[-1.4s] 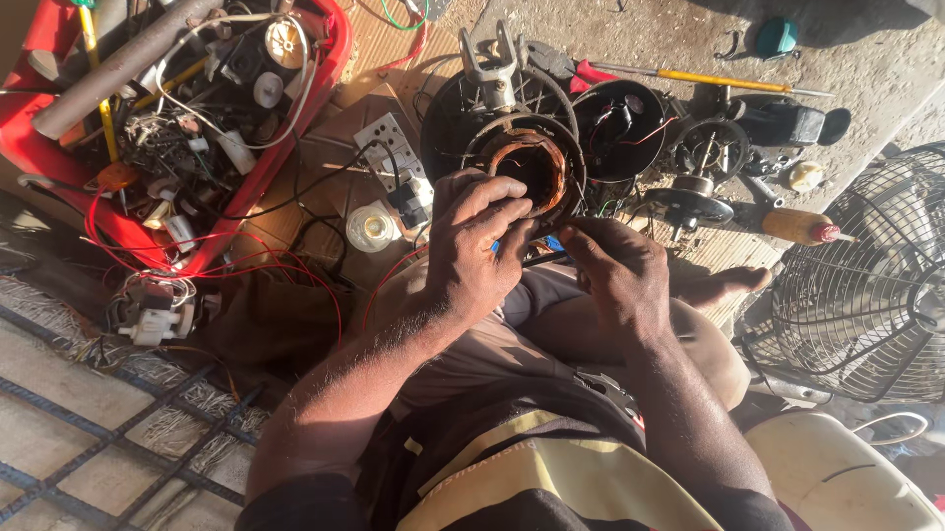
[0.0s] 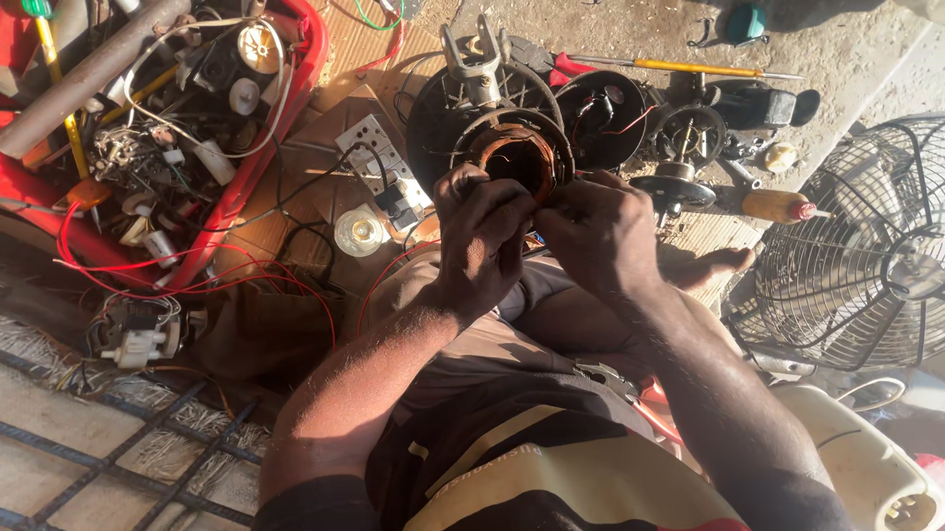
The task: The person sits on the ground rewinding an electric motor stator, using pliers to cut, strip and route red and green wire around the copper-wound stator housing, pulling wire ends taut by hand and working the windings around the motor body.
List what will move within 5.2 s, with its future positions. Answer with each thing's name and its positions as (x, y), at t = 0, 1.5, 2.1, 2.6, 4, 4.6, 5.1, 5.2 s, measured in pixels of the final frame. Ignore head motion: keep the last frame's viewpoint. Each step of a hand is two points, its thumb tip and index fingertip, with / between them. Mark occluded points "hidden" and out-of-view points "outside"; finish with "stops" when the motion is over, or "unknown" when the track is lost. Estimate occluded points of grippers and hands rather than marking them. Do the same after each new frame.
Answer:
motor housing with copper-wound stator: (514, 164) (514, 164) (516, 161) (514, 162) (512, 159) (510, 159) (498, 149) (489, 143)
blue-handled wire stripper pliers: (545, 238) (545, 238) (545, 238) (545, 238) (564, 248) (700, 269) (661, 255) (661, 251)
black motor lead cable: (534, 236) (541, 247) (542, 246) (544, 248) (550, 240) (502, 242) (476, 230) (456, 226)
left hand: (522, 217)/(532, 203) (516, 215)/(535, 201) (522, 213)/(536, 199) (517, 212)/(534, 199) (531, 209)/(537, 204) (465, 192)/(461, 176) (460, 214)/(448, 196) (429, 196)/(415, 175)
right hand: (549, 210)/(545, 200) (564, 197)/(560, 220) (562, 207)/(564, 205) (605, 183)/(591, 216) (463, 239)/(465, 207) (715, 255)/(695, 253) (674, 236)/(662, 227) (673, 235)/(657, 226)

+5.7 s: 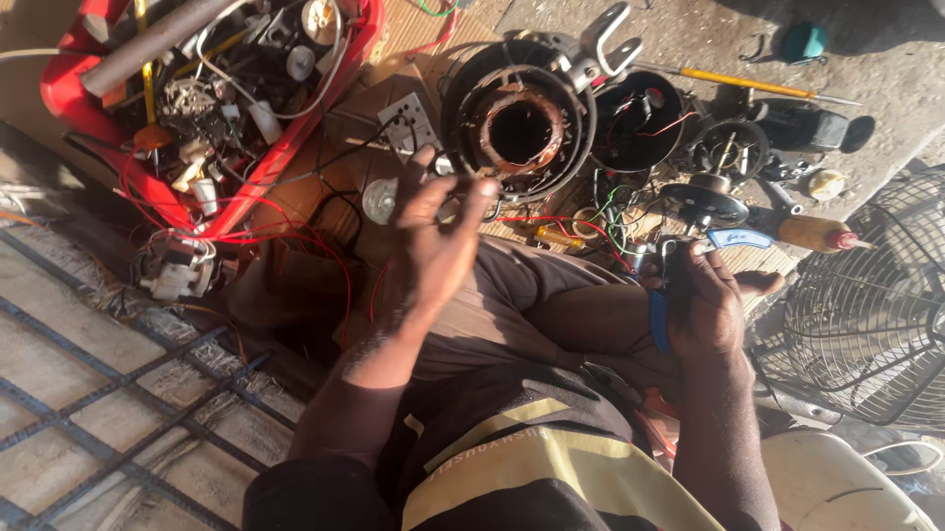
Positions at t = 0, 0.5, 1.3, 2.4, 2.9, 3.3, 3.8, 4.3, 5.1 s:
blue-handled wire stripper pliers: (676, 258) (612, 228) (545, 180) (553, 181) (546, 176) (554, 180) (514, 165) (534, 170) (553, 176)
left hand: (488, 189)/(479, 184) (479, 190)/(476, 175) (483, 196)/(482, 188) (480, 190)/(472, 187) (481, 186)/(482, 193) (480, 197)/(465, 182) (457, 176)/(449, 170) (472, 203)/(475, 172) (481, 194)/(479, 182)
right hand: (693, 251)/(690, 238) (597, 237)/(596, 227) (520, 198)/(520, 175) (524, 198)/(527, 186) (518, 196)/(517, 179) (520, 213)/(509, 190) (482, 193)/(482, 184) (501, 199)/(499, 174) (520, 199)/(521, 182)

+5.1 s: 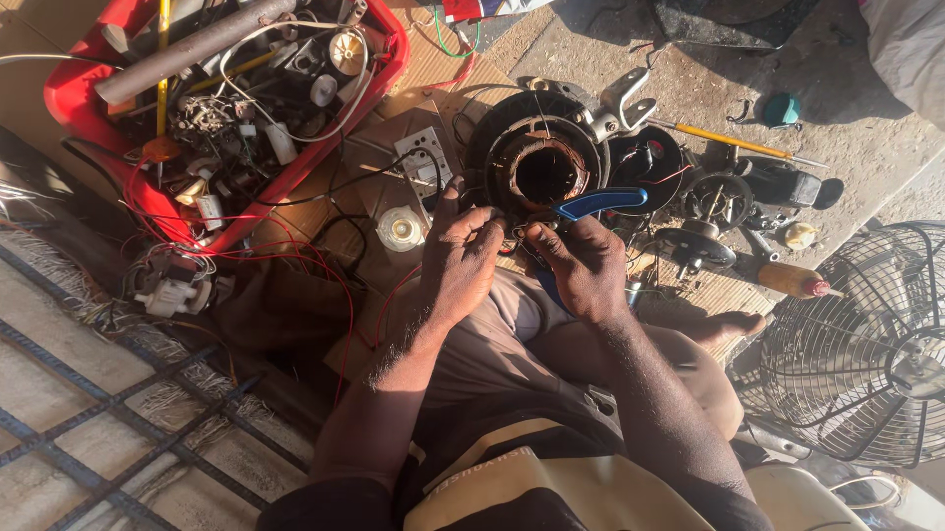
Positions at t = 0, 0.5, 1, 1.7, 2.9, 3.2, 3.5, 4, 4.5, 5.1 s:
left hand: (498, 226)/(495, 215) (502, 229)/(499, 221) (500, 228)/(495, 222) (498, 230)/(499, 227) (494, 226)/(488, 233) (492, 226)/(490, 234) (490, 223)/(487, 233) (489, 226)/(492, 235) (489, 223)/(488, 238) (486, 224)/(464, 177)

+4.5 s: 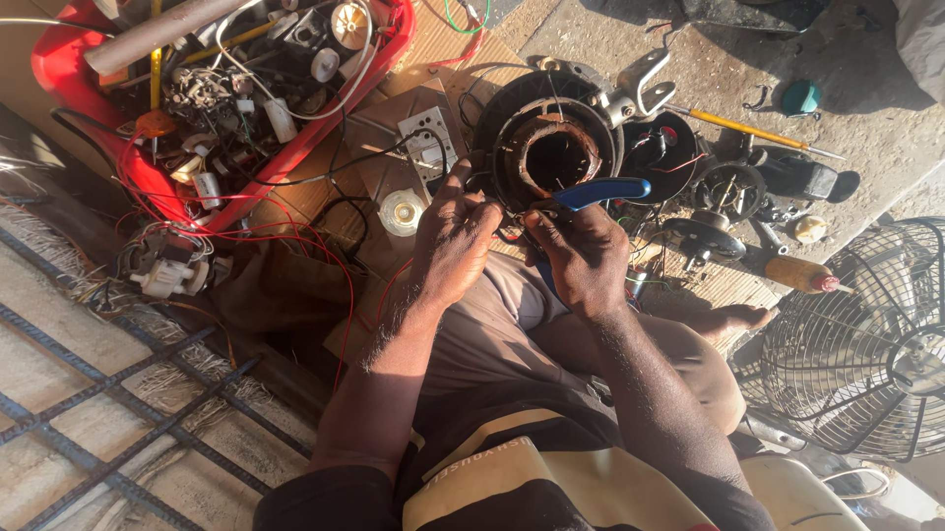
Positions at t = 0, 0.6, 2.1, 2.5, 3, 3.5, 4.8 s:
blue-handled wire stripper pliers: (565, 202) (565, 201) (565, 201) (596, 226) (592, 244) (586, 237) (561, 214)
left hand: (495, 208)/(493, 223) (492, 209)/(470, 160) (496, 213)/(480, 178) (502, 218)/(501, 213) (518, 210)/(507, 191) (513, 225)/(510, 216) (495, 215)/(491, 225)
right hand: (533, 218)/(534, 204) (535, 217)/(533, 205) (536, 218)/(534, 216) (579, 235)/(576, 232) (575, 256)/(574, 242) (564, 251)/(564, 244) (531, 228)/(529, 215)

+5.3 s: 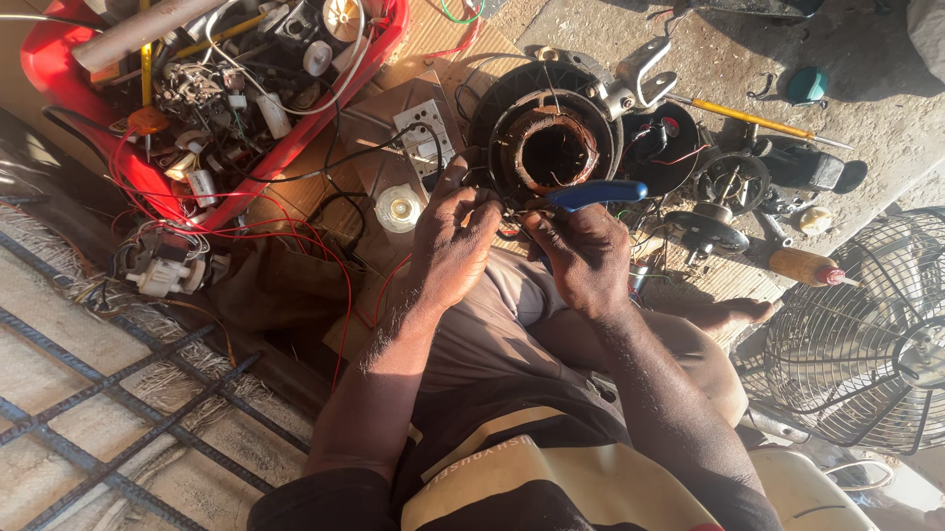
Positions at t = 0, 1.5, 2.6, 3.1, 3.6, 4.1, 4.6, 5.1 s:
blue-handled wire stripper pliers: (564, 202) (559, 202) (555, 203) (566, 205) (558, 204) (558, 202) (554, 202) (634, 262)
right hand: (533, 219)/(531, 206) (532, 219)/(533, 201) (530, 219)/(531, 200) (536, 219)/(539, 195) (528, 220)/(529, 202) (529, 219)/(531, 203) (529, 224)/(530, 213) (627, 275)/(624, 265)

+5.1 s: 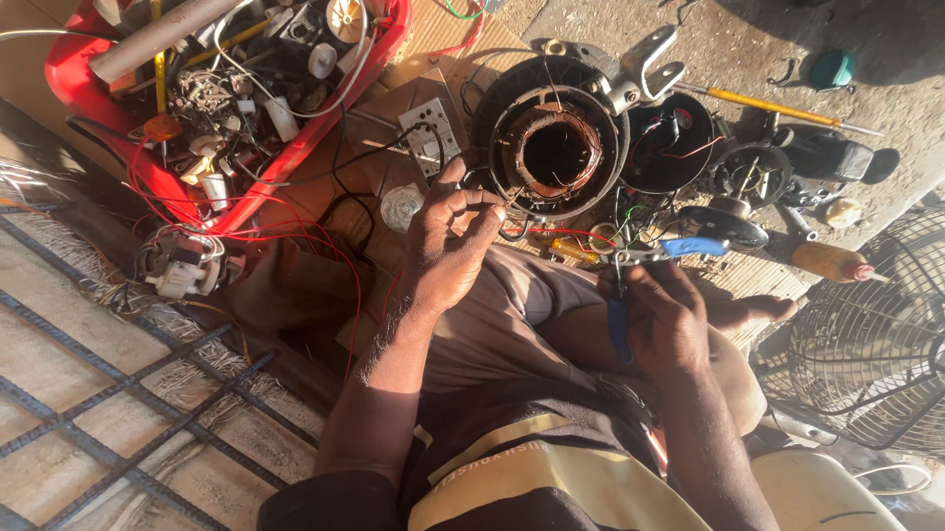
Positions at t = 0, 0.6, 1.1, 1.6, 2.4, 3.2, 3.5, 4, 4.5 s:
blue-handled wire stripper pliers: (647, 260) (607, 276) (634, 270) (546, 227) (561, 222) (556, 221) (558, 220) stops
black motor lead cable: (506, 211) (510, 214) (489, 213) (487, 206) (498, 204) stops
right hand: (640, 273)/(636, 263) (588, 294)/(585, 277) (600, 295)/(610, 277) (530, 245)/(531, 225) (537, 240)/(533, 224) stops

